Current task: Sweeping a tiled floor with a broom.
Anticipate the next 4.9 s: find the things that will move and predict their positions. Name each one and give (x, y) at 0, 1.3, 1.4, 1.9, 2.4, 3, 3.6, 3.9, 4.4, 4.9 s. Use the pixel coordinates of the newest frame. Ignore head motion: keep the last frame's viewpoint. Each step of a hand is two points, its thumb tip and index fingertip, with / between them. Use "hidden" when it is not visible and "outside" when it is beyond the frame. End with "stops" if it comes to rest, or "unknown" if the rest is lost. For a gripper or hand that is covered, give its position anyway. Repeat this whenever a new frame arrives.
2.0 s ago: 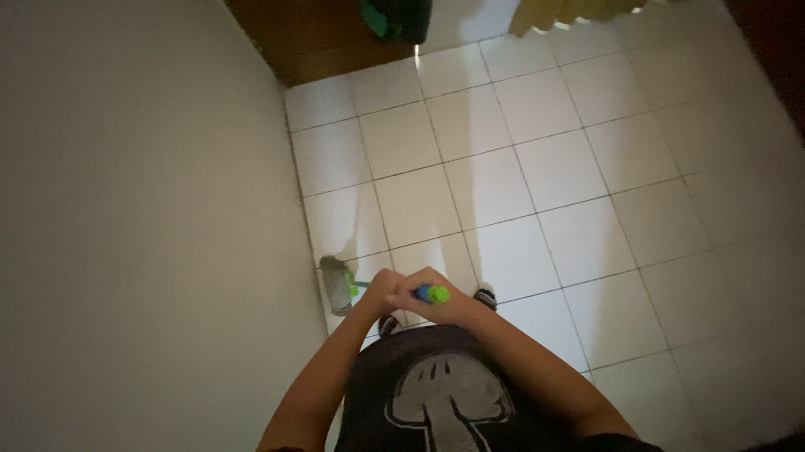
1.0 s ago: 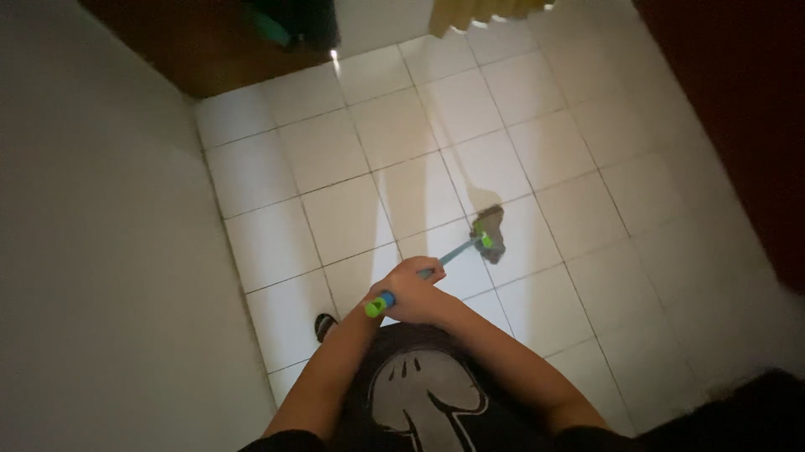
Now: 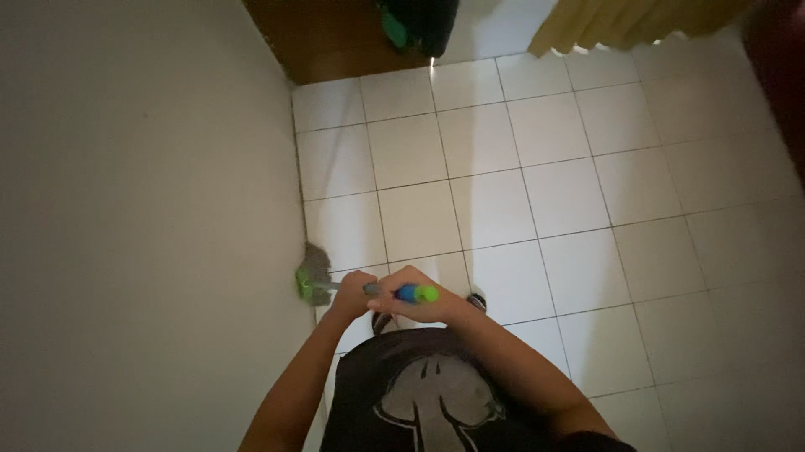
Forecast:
grey string mop with blue and green handle: (317, 284) (489, 253) (475, 262) (365, 267) (346, 272) (488, 242) (445, 261) (371, 258) (322, 262) (397, 229)
left hand: (386, 294)/(373, 295) (446, 282)/(450, 278) (437, 280)/(443, 280) (396, 293)/(389, 290) (407, 285)/(401, 279) (457, 275)/(464, 267) (423, 288)/(422, 289) (380, 288)/(366, 288) (382, 275)/(378, 269) (418, 274)/(420, 265)
right hand: (372, 309)/(392, 314) (391, 304)/(382, 295) (388, 308)/(388, 300) (387, 314)/(407, 319) (384, 287)/(401, 294) (398, 302)/(394, 294) (371, 315)/(377, 308) (351, 326)/(369, 323) (367, 283)/(392, 289) (359, 276)/(371, 278)

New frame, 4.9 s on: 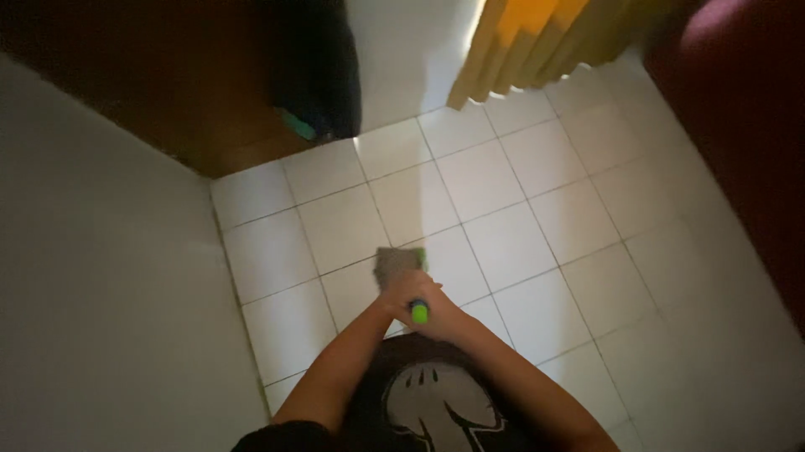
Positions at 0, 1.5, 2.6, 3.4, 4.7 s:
grey string mop with blue and green handle: (405, 261) (330, 353) (483, 259) (405, 297) (450, 236)
left hand: (429, 302)/(428, 293) (385, 332)/(374, 345) (473, 303)/(463, 300) (408, 321)/(407, 314) (461, 277)/(463, 268)
right hand: (387, 311)/(398, 311) (418, 366)/(440, 356) (426, 346)/(419, 335) (389, 379)/(404, 364) (426, 298)/(433, 294)

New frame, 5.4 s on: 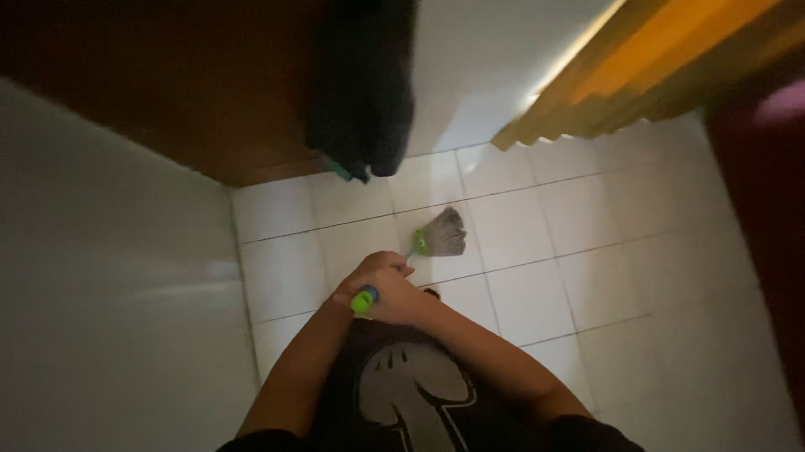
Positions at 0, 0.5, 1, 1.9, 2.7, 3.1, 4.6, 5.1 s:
grey string mop with blue and green handle: (425, 241) (292, 272) (303, 259) (451, 219) (292, 250) (284, 241) (358, 205) (249, 231)
left hand: (411, 277)/(405, 271) (325, 306)/(315, 305) (359, 282)/(352, 279) (426, 261)/(412, 261) (334, 278)/(325, 281) (349, 247)/(337, 261) (366, 254)/(349, 258) (301, 260)/(289, 265)
right hand: (349, 309)/(345, 297) (303, 344)/(329, 330) (341, 299)/(356, 303) (374, 297)/(367, 287) (305, 321)/(319, 313) (328, 288)/(353, 285) (316, 304)/(322, 297) (267, 310)/(286, 302)

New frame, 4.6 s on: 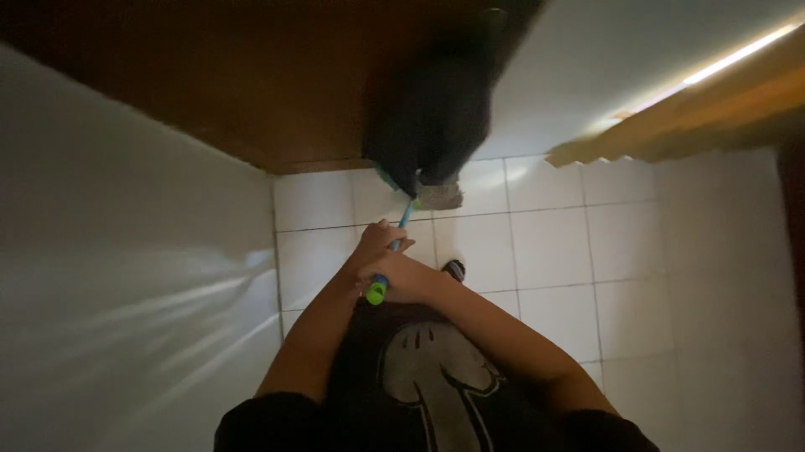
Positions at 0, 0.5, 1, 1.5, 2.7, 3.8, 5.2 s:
grey string mop with blue and green handle: (416, 201) (308, 212) (295, 222) (415, 224) (280, 270) (427, 253) (263, 288)
left hand: (413, 249)/(396, 250) (348, 245)/(336, 248) (367, 252)/(357, 254) (434, 262)/(428, 259) (349, 279)/(334, 289) (425, 286)/(419, 289) (332, 297)/(317, 300)
right hand: (367, 297)/(373, 291) (324, 298)/(343, 293) (357, 296)/(377, 295) (386, 300)/(395, 303) (334, 337)/(356, 331) (362, 333)/(365, 329) (324, 343)/(349, 338)

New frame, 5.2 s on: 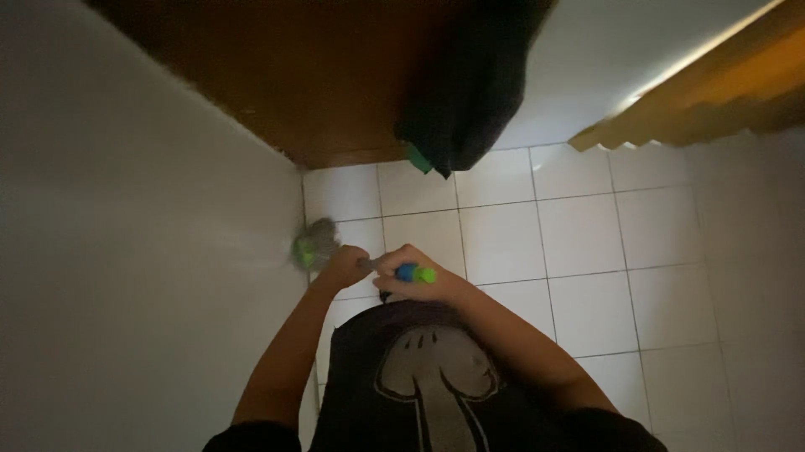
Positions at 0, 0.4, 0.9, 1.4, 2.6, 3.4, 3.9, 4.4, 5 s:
grey string mop with blue and green handle: (313, 249) (354, 224) (472, 199) (478, 202) (372, 228) (499, 209) (459, 232) (349, 255) (392, 241)
left hand: (372, 267)/(357, 271) (400, 258)/(390, 252) (448, 240)/(441, 237) (443, 255)/(448, 242) (403, 272)/(396, 269) (472, 260)/(463, 255) (440, 274)/(425, 272) (387, 279)/(376, 279) (427, 271)/(423, 265)
right hand: (377, 286)/(400, 283) (384, 261)/(397, 267) (393, 270)/(394, 263) (393, 284)/(394, 278) (394, 285)/(413, 286) (408, 284)/(408, 274) (393, 303)/(398, 298) (392, 301)/(414, 294) (401, 264)/(417, 275)

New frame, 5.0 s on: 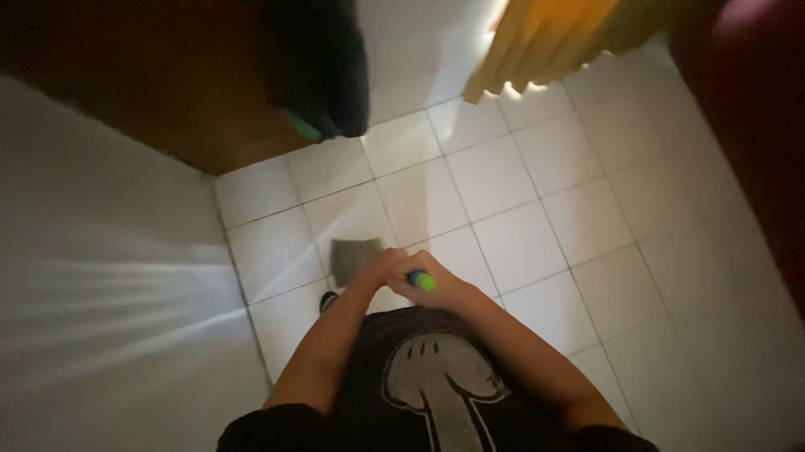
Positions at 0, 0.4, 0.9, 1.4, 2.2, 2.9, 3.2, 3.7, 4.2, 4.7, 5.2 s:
grey string mop with blue and green handle: (367, 257) (461, 214) (445, 232) (345, 286) (370, 254) (447, 230) (418, 255) (301, 316) (320, 303) (417, 267) (443, 257)
left hand: (406, 275)/(401, 270) (434, 265)/(425, 263) (421, 278)/(413, 277) (371, 311)/(362, 311) (398, 283)/(397, 278) (426, 283)/(421, 273) (406, 299)/(399, 303) (352, 319)/(341, 326) (382, 305)/(370, 310) (425, 302)/(418, 295) (424, 307)/(418, 304)
right hand: (388, 283)/(407, 290) (375, 305)/(377, 300) (377, 319)/(368, 311) (380, 344)/(398, 330) (366, 312)/(382, 312) (370, 335)/(366, 328) (375, 354)/(371, 349) (365, 347)/(387, 336) (369, 338)/(393, 333) (369, 349)/(373, 345) (372, 359)/(367, 351)

